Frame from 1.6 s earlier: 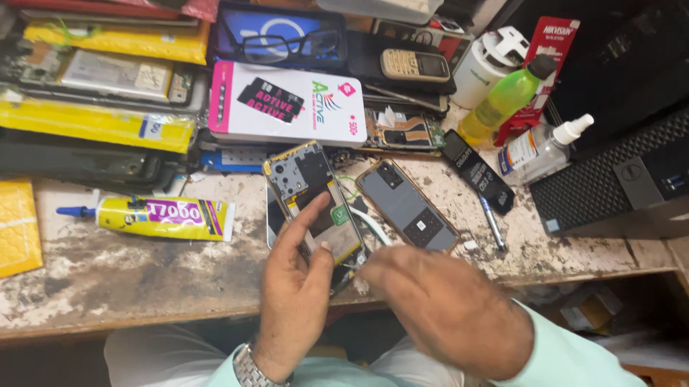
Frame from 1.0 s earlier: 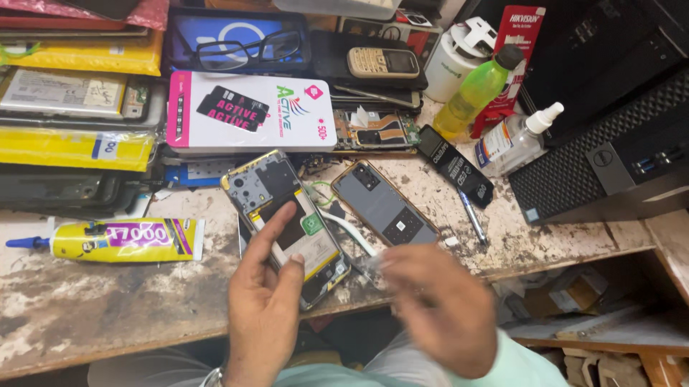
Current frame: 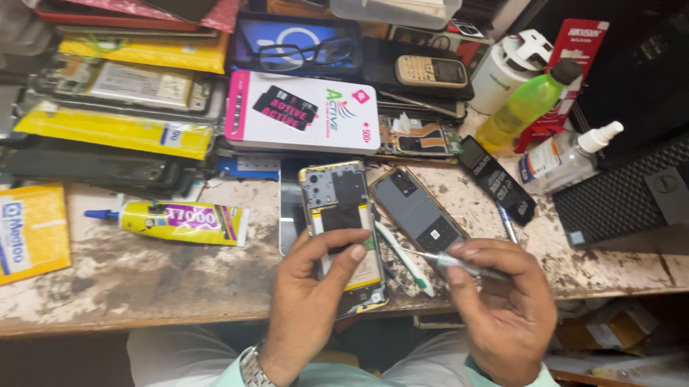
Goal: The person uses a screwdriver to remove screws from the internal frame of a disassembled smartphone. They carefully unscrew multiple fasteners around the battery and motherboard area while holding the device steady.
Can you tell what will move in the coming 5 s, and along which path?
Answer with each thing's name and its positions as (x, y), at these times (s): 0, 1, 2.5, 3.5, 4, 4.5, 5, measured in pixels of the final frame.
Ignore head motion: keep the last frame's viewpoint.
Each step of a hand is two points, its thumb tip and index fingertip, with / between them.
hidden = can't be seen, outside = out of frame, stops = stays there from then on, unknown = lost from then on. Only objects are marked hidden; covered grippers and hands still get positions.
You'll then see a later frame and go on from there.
opened smartphone with exposed battery: (343, 234) (348, 237) (327, 224) (321, 224) (326, 217) (323, 219) (327, 226)
silver precision screwdriver: (456, 264) (424, 265) (383, 306) (376, 301) (422, 268) (461, 241) (470, 210)
left hand: (359, 252)/(364, 237) (366, 257)/(369, 249) (337, 262)/(323, 199) (336, 262)/(318, 197) (336, 259)/(317, 193) (335, 264)/(314, 199) (337, 261)/(324, 205)
right hand: (456, 272)/(476, 256) (425, 277)/(439, 261) (386, 325)/(385, 296) (385, 328)/(372, 297) (376, 328)/(361, 298) (461, 258)/(468, 248) (466, 213)/(472, 202)

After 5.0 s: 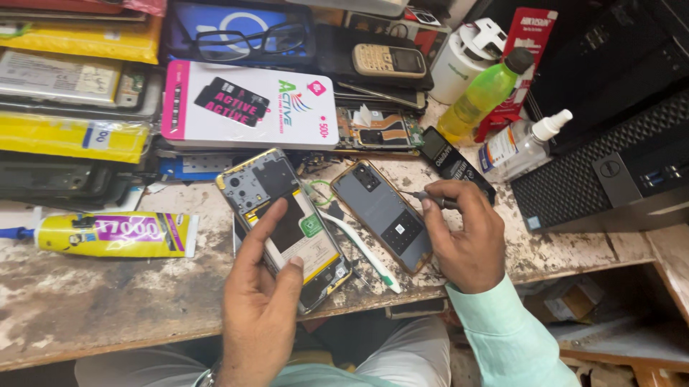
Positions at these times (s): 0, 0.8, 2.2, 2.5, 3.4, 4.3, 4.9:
silver precision screwdriver: (433, 199) (429, 208) (378, 253) (412, 252) (381, 277) (383, 262) (373, 259)
left hand: (299, 263)/(281, 205) (308, 251)/(310, 224) (308, 248)/(318, 242) (306, 247)/(316, 242) stops
right hand: (429, 202)/(435, 191) (423, 216)/(432, 201) (382, 263)/(394, 250) (413, 267)/(429, 252) (392, 290)/(394, 276) (387, 271)/(396, 254) (377, 274)/(384, 246)

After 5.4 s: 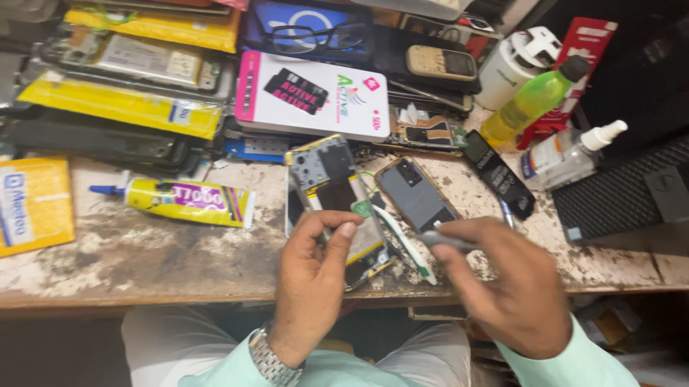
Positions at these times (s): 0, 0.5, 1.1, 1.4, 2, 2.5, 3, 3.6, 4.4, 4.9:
silver precision screwdriver: (441, 240) (408, 237) (410, 237) (427, 242) (417, 270) (414, 272) (419, 273) (416, 271) (402, 272) (413, 269)
left hand: (350, 227)/(357, 223) (356, 230)/(363, 226) (356, 229)/(365, 225) (353, 230)/(357, 201) (348, 237)/(348, 192) (348, 239)/(352, 193) (346, 238)/(349, 190) (347, 239)/(346, 190) (348, 239)/(344, 189) (343, 238)/(339, 189)
right hand: (436, 253)/(442, 231) (413, 249)/(420, 230) (414, 250)/(420, 230) (432, 256)/(439, 237) (428, 285)/(428, 266) (420, 292)/(420, 261) (429, 294)/(436, 263) (428, 292)/(434, 269) (412, 293)/(406, 262) (416, 284)/(420, 266)

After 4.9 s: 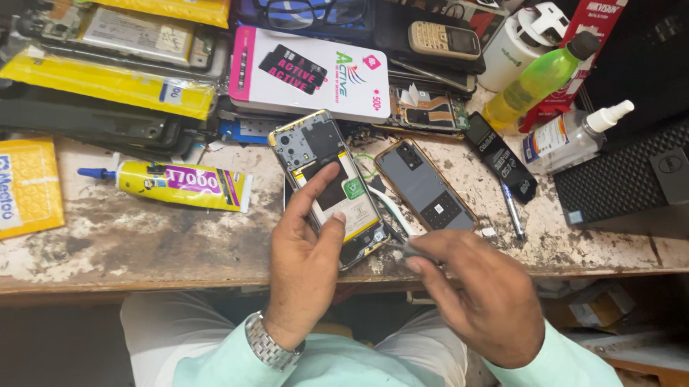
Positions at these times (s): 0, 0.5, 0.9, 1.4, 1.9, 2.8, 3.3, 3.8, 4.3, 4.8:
silver precision screwdriver: (412, 250) (407, 260) (405, 254) (401, 259) (397, 254) (395, 253) (383, 249) (423, 235) (440, 238) (491, 191)
right hand: (415, 265)/(420, 247) (415, 280)/(414, 259) (415, 283)/(425, 260) (409, 284)/(420, 263) (402, 278)/(401, 244) (406, 280)/(407, 256) (396, 278)/(388, 247) (429, 250)/(430, 230) (456, 251)/(455, 241) (498, 200)/(502, 186)

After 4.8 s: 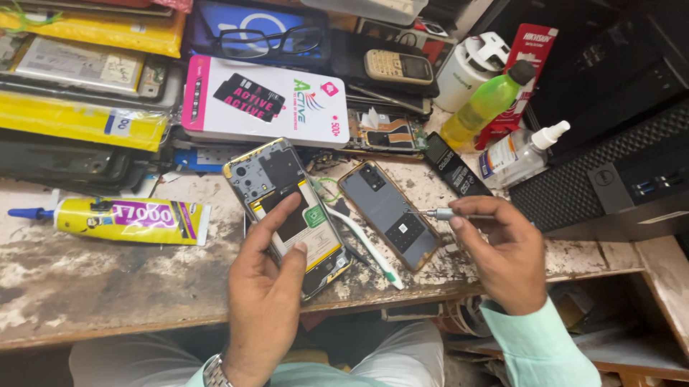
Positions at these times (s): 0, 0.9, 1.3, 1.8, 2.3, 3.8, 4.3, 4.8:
opened smartphone with exposed battery: (289, 217) (301, 229) (303, 231) (306, 235) (299, 233) (314, 243) stops
silver precision screwdriver: (449, 214) (397, 234) (374, 242) (459, 208) (468, 215) (388, 235) (388, 243) (385, 246)
left hand: (303, 248)/(298, 200) (332, 252)/(332, 242) (320, 246)/(322, 239) (310, 241)/(319, 240) (309, 243)/(304, 224) (328, 247)/(332, 232) (327, 243)/(333, 237) (330, 245)/(336, 239)
right hand: (456, 222)/(459, 209) (411, 238)/(412, 224) (390, 252)/(393, 240) (481, 203)/(488, 199) (486, 211)/(488, 200) (403, 241)/(407, 230) (401, 251)/(408, 241) (397, 254)/(403, 246)

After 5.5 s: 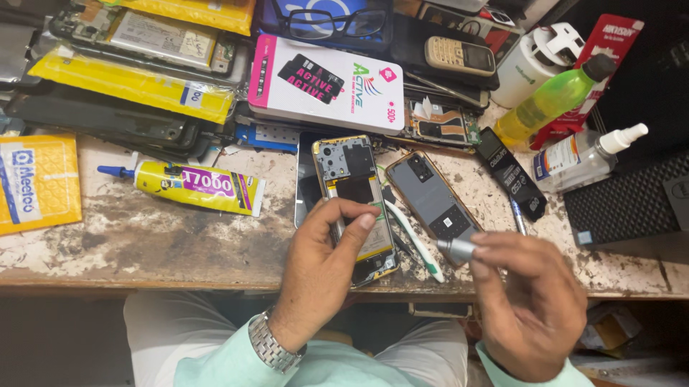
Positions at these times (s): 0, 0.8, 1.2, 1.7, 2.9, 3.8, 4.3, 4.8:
silver precision screwdriver: (462, 249) (428, 264) (420, 256) (416, 257) (410, 252) (405, 254) (419, 221) (416, 224)
left hand: (371, 220)/(375, 215) (366, 217)/(370, 214) (362, 214)/(369, 211) (360, 215)/(367, 212) (356, 212)/(364, 208) (355, 212)/(363, 206) (366, 218)/(371, 213) (367, 220)/(373, 215)
right hand: (472, 259)/(479, 251) (437, 279)/(441, 265) (434, 283)/(426, 251) (427, 276)/(411, 234) (427, 274)/(418, 246) (426, 275)/(416, 248) (434, 239)/(438, 219) (427, 239)/(430, 220)

